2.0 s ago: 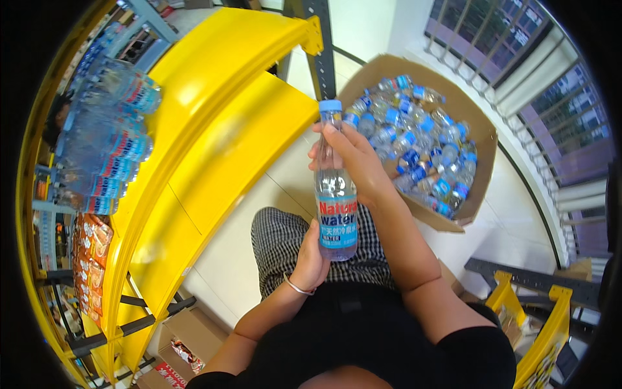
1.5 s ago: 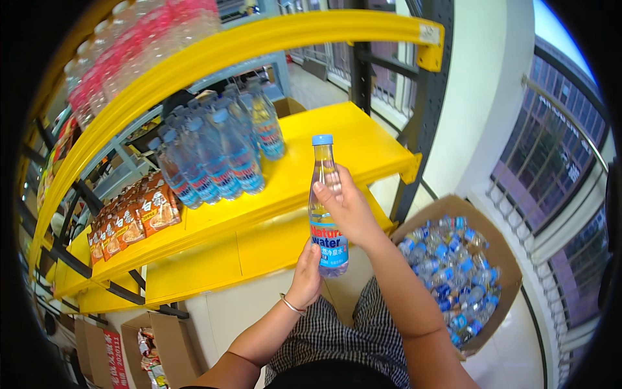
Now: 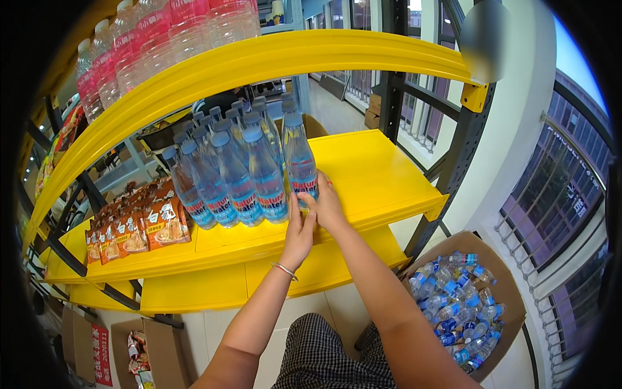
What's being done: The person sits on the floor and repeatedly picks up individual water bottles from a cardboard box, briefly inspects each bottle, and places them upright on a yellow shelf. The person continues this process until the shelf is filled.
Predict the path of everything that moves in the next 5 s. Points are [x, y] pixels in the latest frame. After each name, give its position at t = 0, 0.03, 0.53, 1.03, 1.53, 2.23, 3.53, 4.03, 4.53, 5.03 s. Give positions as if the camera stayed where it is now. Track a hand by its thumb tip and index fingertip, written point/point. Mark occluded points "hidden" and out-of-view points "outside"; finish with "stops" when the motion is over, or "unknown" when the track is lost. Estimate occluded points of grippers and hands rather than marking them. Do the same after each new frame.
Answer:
Natural Water bottle with blue cap: hidden hidden hidden hidden hidden hidden [459, 263] [455, 262] [435, 293] [400, 331]
left hand: [311, 212]/[294, 194] [311, 211]/[293, 194] [311, 203]/[295, 190] [312, 204]/[294, 190] [315, 204]/[294, 190] [352, 318]/[356, 307] [454, 269]/[455, 269] [457, 280]/[454, 270] [431, 313]/[426, 310] [385, 348]/[408, 349]
right hand: [301, 195]/[314, 167] [301, 194]/[314, 165] [297, 189]/[313, 162] [294, 189]/[313, 161] [295, 192]/[316, 161] [409, 300]/[419, 288] [445, 257]/[445, 256] [453, 260]/[461, 255] [446, 264]/[437, 269] [422, 292]/[398, 278]

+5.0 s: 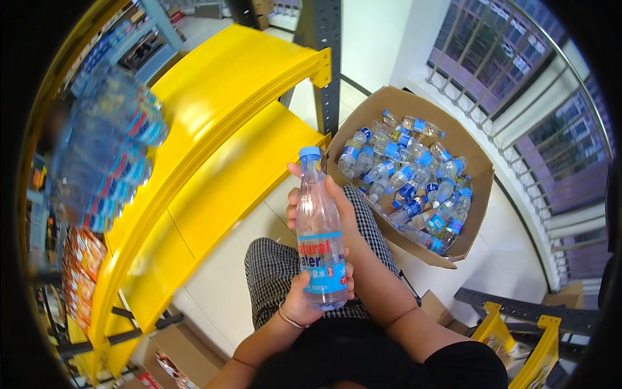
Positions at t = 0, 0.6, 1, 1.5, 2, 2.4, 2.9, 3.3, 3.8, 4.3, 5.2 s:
Natural Water bottle with blue cap: [320, 236] [311, 259] [315, 250] [311, 265] [320, 264] [325, 247] [318, 253] [315, 253] [325, 246] [323, 246] [132, 185]
left hand: [303, 270]/[347, 252] [288, 267]/[334, 261] [313, 278]/[309, 252] [287, 291]/[328, 265] [287, 284]/[337, 261] [314, 276]/[324, 254] [283, 275]/[333, 260] [276, 271]/[334, 262] [305, 273]/[330, 257] [306, 270]/[324, 255] [170, 209]/[177, 181]
right hand: [329, 177]/[292, 169] [310, 195]/[290, 189] [294, 205]/[300, 189] [312, 189]/[277, 194] [320, 188]/[287, 198] [312, 185]/[301, 190] [319, 182]/[293, 184] [318, 185]/[291, 189] [314, 191]/[302, 186] [311, 191]/[299, 187] [171, 223]/[172, 167]

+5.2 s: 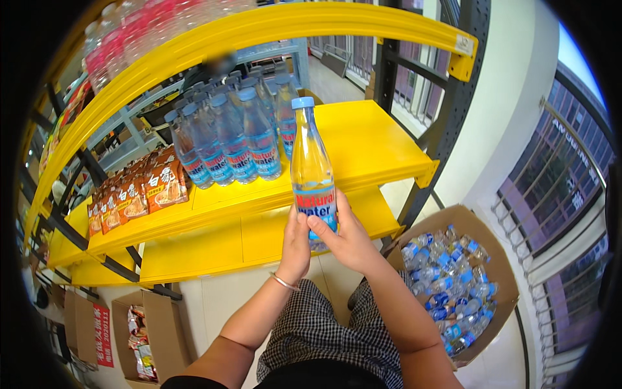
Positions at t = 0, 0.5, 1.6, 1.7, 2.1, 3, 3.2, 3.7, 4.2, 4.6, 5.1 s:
Natural Water bottle with blue cap: [312, 178] [300, 143] [292, 131] stops
left hand: [300, 212]/[308, 197] [300, 175]/[294, 158] [287, 182]/[282, 163] [287, 182]/[282, 164] [288, 183]/[283, 164] [287, 185]/[282, 167] [282, 183]/[279, 166] [358, 259]/[363, 245] [404, 308]/[409, 303] [431, 324]/[433, 323] [421, 334]/[427, 326]
right hand: [310, 221]/[323, 186] [303, 188]/[313, 158] [296, 170]/[304, 143] [296, 170]/[304, 144] [295, 170]/[305, 141] [288, 174]/[306, 141] [288, 173]/[307, 137] [376, 256]/[385, 239] [400, 291]/[404, 286] [464, 315]/[470, 312] [469, 313]/[476, 317]

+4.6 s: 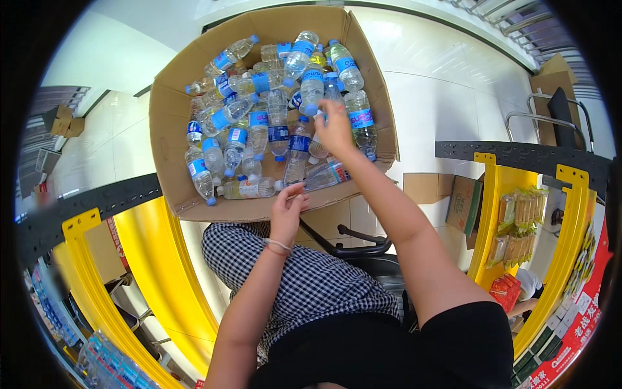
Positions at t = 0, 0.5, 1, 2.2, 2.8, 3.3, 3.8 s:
Natural Water bottle with blue cap: [333, 109] [337, 125] [343, 127] [228, 320] [229, 326] [231, 355] [235, 350]
left hand: [301, 195]/[302, 184] [321, 178]/[314, 161] [348, 159]/[336, 150] outside/[263, 340] [269, 366]/[243, 335] outside/[258, 363] outside/[262, 347]
right hand: [320, 117]/[322, 104] [328, 90]/[342, 81] [327, 87]/[339, 82] [163, 296]/[148, 317] [168, 354]/[171, 342] [178, 377]/[169, 365] [180, 376]/[173, 370]

